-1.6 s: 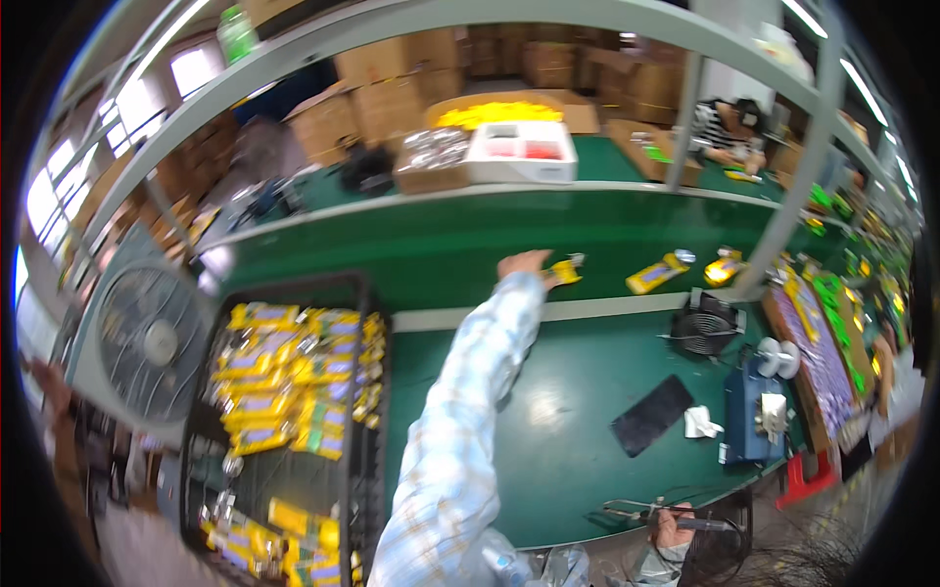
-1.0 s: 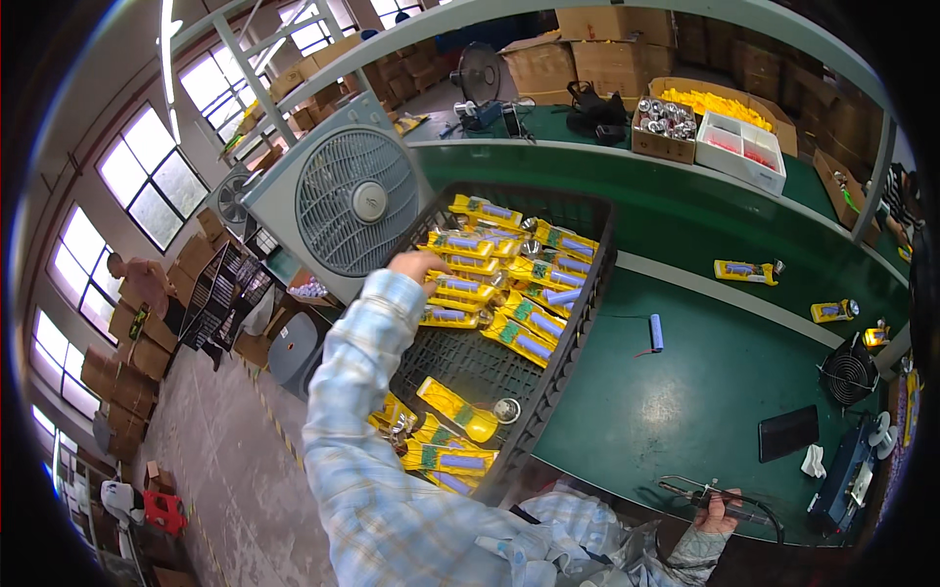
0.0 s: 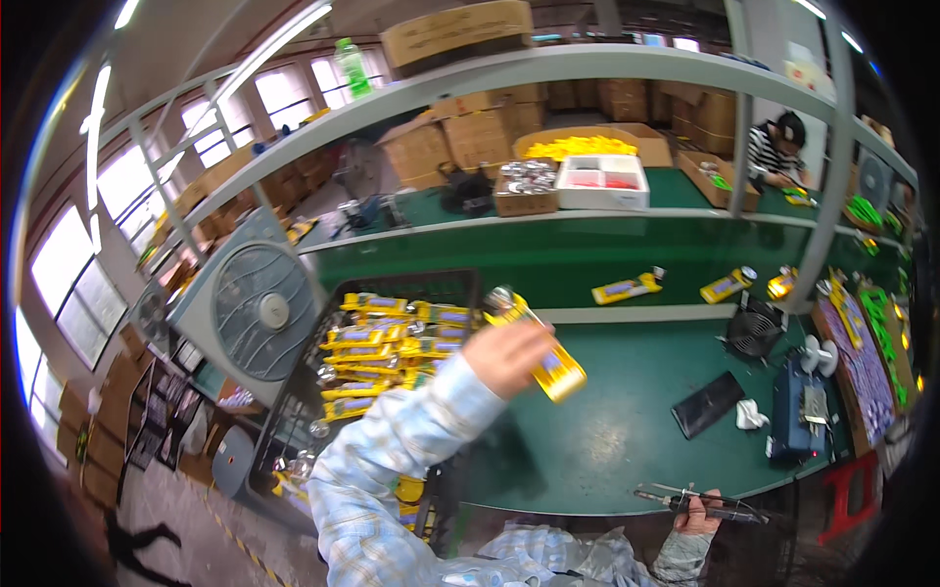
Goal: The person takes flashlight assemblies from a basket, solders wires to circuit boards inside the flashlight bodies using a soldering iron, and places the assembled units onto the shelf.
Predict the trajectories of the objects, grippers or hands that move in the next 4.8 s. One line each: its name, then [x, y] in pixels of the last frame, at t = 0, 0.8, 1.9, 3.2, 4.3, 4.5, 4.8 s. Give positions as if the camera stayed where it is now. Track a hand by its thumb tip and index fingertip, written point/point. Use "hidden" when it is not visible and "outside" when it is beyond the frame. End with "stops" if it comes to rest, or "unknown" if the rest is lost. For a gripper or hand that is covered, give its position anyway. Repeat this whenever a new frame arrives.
soldering iron with solder feed tube: [705, 508] [727, 537] [703, 511] [687, 498] [692, 493] stops
yellow flashlight assembly with battery and circuit board: [540, 352] [618, 440] [621, 438] [620, 434] [619, 442] stops
left hand: [524, 369]/[544, 350] [632, 339]/[614, 336] [601, 463]/[604, 457] [603, 458]/[603, 456] [601, 472]/[604, 463] stops
right hand: [697, 499]/[700, 499] [729, 528]/[725, 530] [693, 505]/[693, 512] [680, 495]/[680, 500] [699, 487]/[700, 495] stops

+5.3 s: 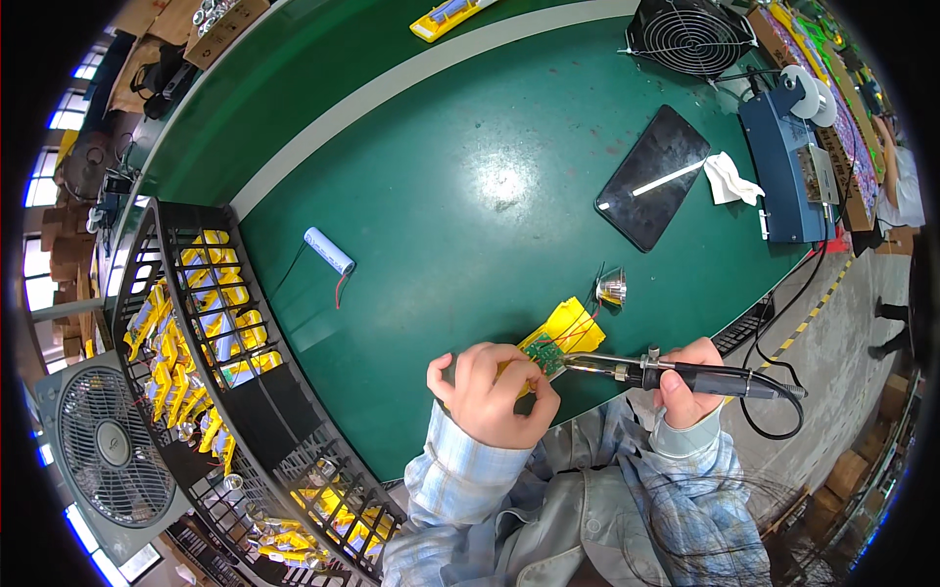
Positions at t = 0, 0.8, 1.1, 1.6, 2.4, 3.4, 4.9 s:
left hand: [533, 384]/[532, 381] [532, 385]/[532, 379] [533, 384]/[534, 378] [532, 381]/[532, 377] [486, 445]/[507, 440] [504, 403]/[507, 385] [533, 380]/[537, 381]
right hand: [663, 375]/[667, 370] [650, 374]/[660, 370] [640, 378]/[654, 372] [639, 363]/[649, 360] [679, 367]/[683, 367] [679, 371]/[679, 370] unknown

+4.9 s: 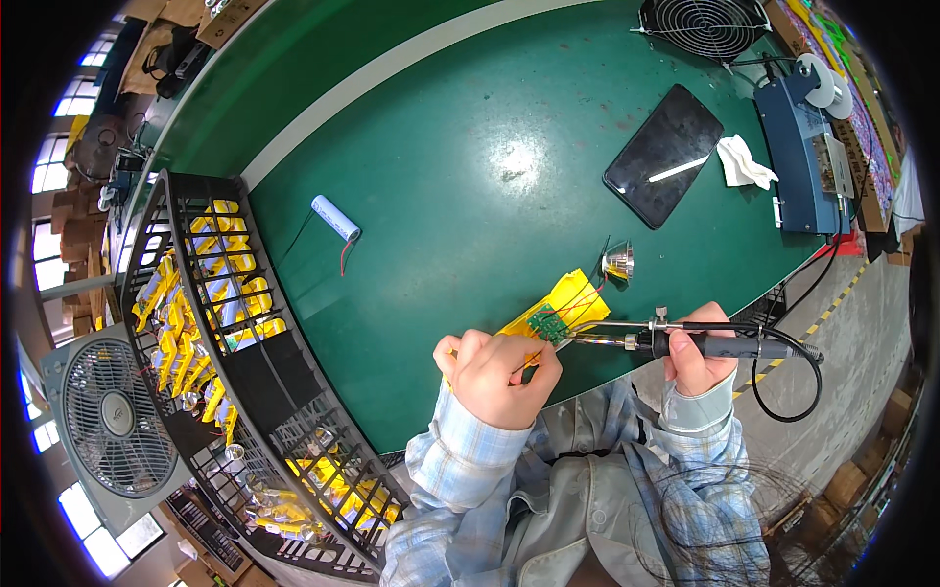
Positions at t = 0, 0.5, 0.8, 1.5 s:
soldering iron with solder feed tube: hidden [673, 344] [676, 337] [702, 343]

